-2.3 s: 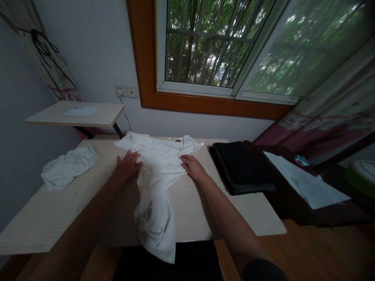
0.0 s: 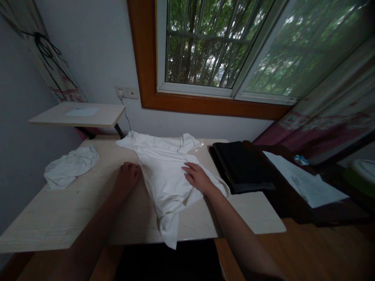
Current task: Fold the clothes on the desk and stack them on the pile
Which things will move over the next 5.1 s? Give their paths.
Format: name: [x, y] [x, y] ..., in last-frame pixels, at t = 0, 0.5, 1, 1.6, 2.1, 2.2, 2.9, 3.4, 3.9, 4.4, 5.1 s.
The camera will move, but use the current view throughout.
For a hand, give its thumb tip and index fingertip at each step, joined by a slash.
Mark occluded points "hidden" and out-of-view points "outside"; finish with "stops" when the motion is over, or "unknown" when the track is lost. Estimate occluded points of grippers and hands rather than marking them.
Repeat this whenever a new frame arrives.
white T-shirt: [168, 178] [174, 178] [176, 177] [161, 179] [163, 180] [163, 180] [163, 202] [164, 207] [164, 219] [164, 219] [161, 208]
left hand: [138, 171]/[139, 167] [162, 179]/[167, 173] [174, 179]/[177, 167] [120, 185]/[122, 172] [139, 174]/[144, 170] [144, 174]/[150, 171] [146, 191]/[148, 192] [144, 191]/[140, 197] [141, 180]/[149, 177] [137, 183]/[138, 184] [123, 159]/[122, 158]
right hand: [186, 175]/[182, 169] [188, 173]/[183, 167] [188, 173]/[183, 167] [191, 178]/[186, 172] [191, 175]/[189, 174] [189, 176]/[185, 171] [185, 179]/[183, 181] [185, 186]/[191, 193] [188, 177]/[183, 164] [193, 177]/[188, 173] [216, 167]/[216, 167]

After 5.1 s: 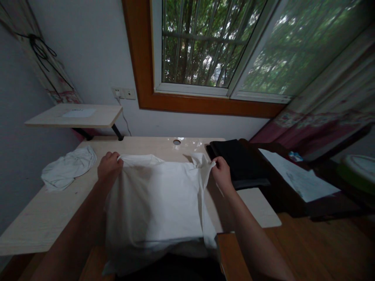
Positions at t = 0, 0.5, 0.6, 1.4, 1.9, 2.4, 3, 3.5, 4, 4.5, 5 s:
white T-shirt: [159, 206] [159, 206] [159, 206] [159, 208] [159, 207] [159, 208] [159, 203] [160, 199] [157, 197] stops
left hand: [120, 159]/[120, 158] [125, 161]/[125, 159] [126, 161]/[126, 160] [122, 162]/[124, 159] [124, 163]/[125, 160] [125, 164]/[126, 162] [128, 162]/[128, 160] [119, 162]/[122, 157] [117, 153]/[119, 150] [111, 170]/[113, 157] [94, 168]/[96, 160]
right hand: [213, 165]/[212, 165] [199, 160]/[193, 157] [186, 163]/[179, 159] [180, 183]/[184, 178] [191, 172]/[192, 172] [181, 180]/[181, 177] [186, 158]/[186, 159] [190, 153]/[191, 153] [200, 156]/[201, 154] [203, 152]/[202, 151] [183, 175]/[178, 169]

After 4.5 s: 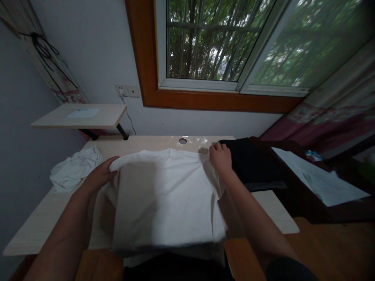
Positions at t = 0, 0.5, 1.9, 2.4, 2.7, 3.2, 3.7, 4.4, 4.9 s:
left hand: [117, 171]/[118, 157] [100, 169]/[102, 160] [144, 165]/[143, 157] [151, 162]/[154, 157] [150, 163]/[153, 156] [148, 165]/[150, 157] [135, 167]/[134, 159] [128, 168]/[127, 160] [126, 165]/[124, 158]
right hand: [212, 152]/[211, 150] [190, 176]/[185, 170] [185, 163]/[183, 156] [176, 160]/[173, 156] [167, 159]/[167, 155] [179, 161]/[176, 154] [199, 163]/[195, 158] [209, 167]/[205, 161] [210, 171]/[207, 165]

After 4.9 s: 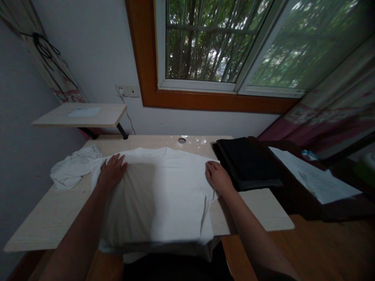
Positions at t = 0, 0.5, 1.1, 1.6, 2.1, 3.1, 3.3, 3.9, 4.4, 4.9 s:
white T-shirt: [159, 197] [159, 197] [162, 198] [167, 199] [166, 200] [165, 201] [165, 202] [164, 200] [164, 200] [162, 198]
left hand: [125, 164]/[124, 156] [126, 167]/[128, 161] [146, 167]/[142, 158] [149, 168]/[147, 158] [133, 165]/[132, 157] [131, 165]/[131, 159] [131, 165]/[131, 159] [131, 165]/[131, 159] [132, 165]/[132, 160] [131, 163]/[131, 156]
right hand: [208, 170]/[205, 164] [208, 167]/[205, 161] [176, 167]/[176, 158] [194, 166]/[195, 158] [199, 166]/[198, 159] [200, 166]/[198, 159] [200, 166]/[198, 159] [200, 166]/[198, 159] [200, 166]/[198, 159] [197, 165]/[195, 158]

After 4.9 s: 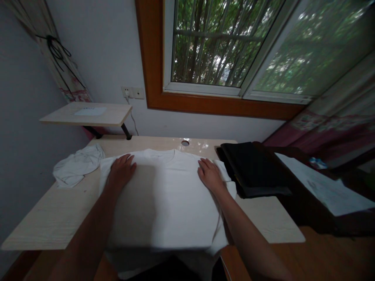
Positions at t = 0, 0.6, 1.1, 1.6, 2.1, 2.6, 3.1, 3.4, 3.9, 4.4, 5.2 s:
white T-shirt: [164, 201] [160, 194] [158, 194] [158, 194] [158, 194] [158, 194] [158, 194] [157, 195] stops
left hand: [134, 164]/[134, 157] [131, 157]/[131, 150] [130, 156]/[130, 149] [130, 157]/[130, 150] [130, 156]/[130, 150] [130, 156]/[130, 150] [131, 158]/[136, 152] [145, 164]/[150, 160] [174, 183]/[179, 178] [176, 187]/[182, 183] [174, 183]/[182, 177]
right hand: [201, 169]/[199, 162] [194, 161]/[192, 155] [218, 172]/[215, 167] unknown

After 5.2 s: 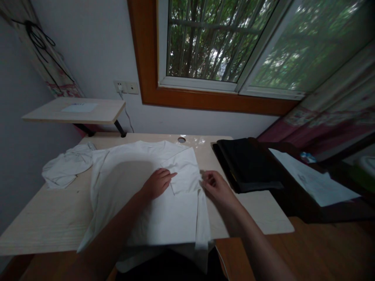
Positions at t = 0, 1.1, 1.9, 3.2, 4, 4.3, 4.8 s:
white T-shirt: [151, 195] [152, 196] [152, 195] [151, 195] [152, 195] [152, 195] [162, 196]
left hand: [170, 181]/[178, 175] [173, 184]/[180, 175] [166, 174]/[172, 167] [160, 171]/[163, 166] [159, 173]/[160, 162] [159, 173]/[160, 162] [157, 178]/[156, 167]
right hand: [203, 181]/[204, 177] [207, 190]/[202, 182] [188, 193]/[186, 191] [188, 176]/[184, 168] [181, 159]/[185, 151] [178, 170]/[180, 160] [188, 172]/[192, 162]

